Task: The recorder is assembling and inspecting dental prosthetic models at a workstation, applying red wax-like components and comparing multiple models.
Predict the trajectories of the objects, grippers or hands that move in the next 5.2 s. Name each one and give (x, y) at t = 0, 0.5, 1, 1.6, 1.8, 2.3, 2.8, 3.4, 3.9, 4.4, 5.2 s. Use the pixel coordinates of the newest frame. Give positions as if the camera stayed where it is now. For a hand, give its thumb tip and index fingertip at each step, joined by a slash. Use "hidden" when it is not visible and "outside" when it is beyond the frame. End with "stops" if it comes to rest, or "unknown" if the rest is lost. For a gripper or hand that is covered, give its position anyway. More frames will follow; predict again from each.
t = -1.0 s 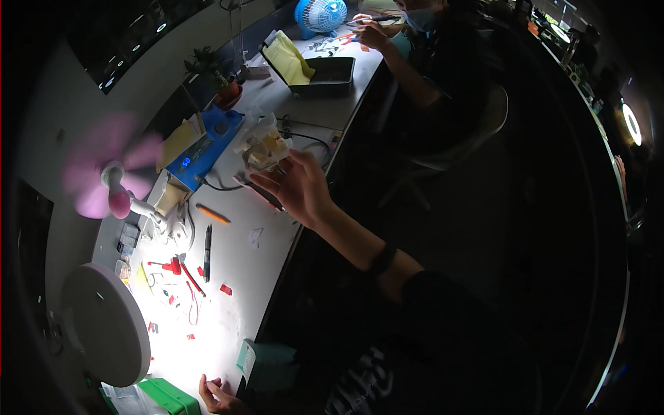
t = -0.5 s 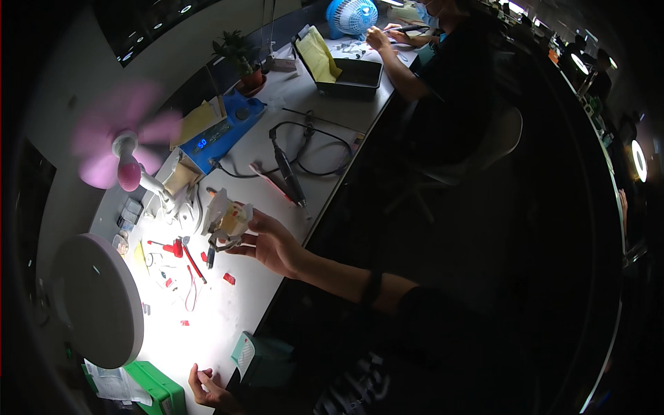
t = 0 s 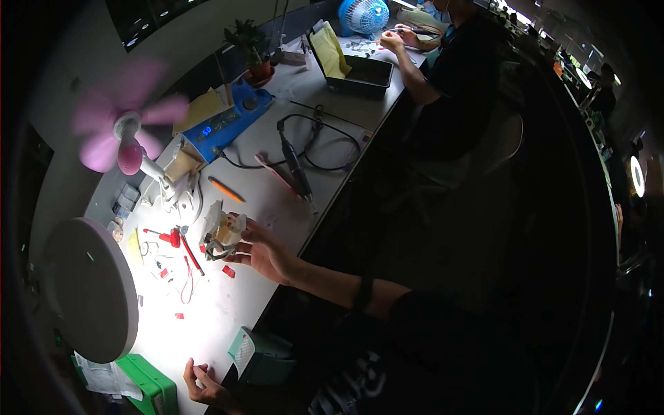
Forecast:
dental model on hinged articulator: (222, 230) (223, 231) (221, 233) (223, 233) (225, 232) (225, 233) (226, 233) (226, 232) (223, 237) (210, 292) (211, 318)
left hand: (195, 369)/(190, 360) (193, 369)/(188, 360) (193, 369)/(187, 360) (193, 367)/(188, 359) (193, 366)/(189, 358) (194, 365)/(189, 357) (194, 367)/(190, 358) (195, 366)/(191, 357) (190, 366)/(188, 353) (208, 311)/(187, 284) (195, 327)/(206, 312)
right hand: (244, 232)/(225, 219) (243, 233)/(227, 216) (242, 232)/(225, 219) (244, 232)/(227, 219) (247, 230)/(230, 219) (245, 235)/(230, 216) (244, 237)/(228, 218) (246, 234)/(231, 215) (242, 247)/(230, 217) (231, 313)/(213, 265) (234, 326)/(212, 298)

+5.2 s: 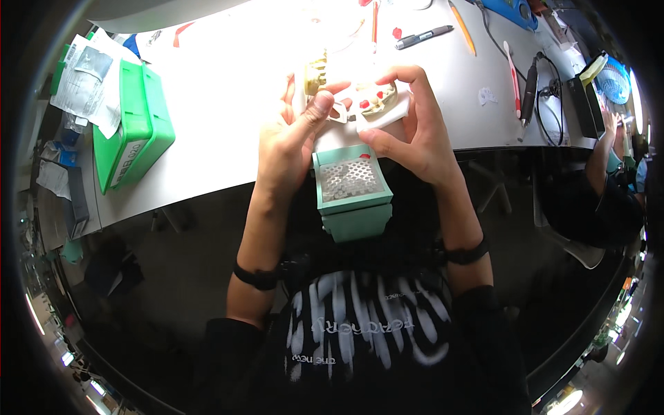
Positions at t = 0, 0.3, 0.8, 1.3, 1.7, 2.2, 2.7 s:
dental model on hinged articulator: (348, 99) (345, 100) (347, 105) (348, 105) (347, 94) (311, 98) (300, 83)
left hand: (320, 87)/(340, 86) (305, 88)/(333, 107) (306, 86)/(328, 111) (299, 83)/(334, 81) (300, 83)/(331, 89) (288, 91)/(297, 74) (291, 85)/(269, 55)
right hand: (368, 135)/(379, 81) (359, 143)/(368, 89) (359, 142)/(365, 100) (355, 145)/(368, 98) (353, 140)/(366, 96) (351, 121)/(348, 111) (381, 78)/(386, 78)

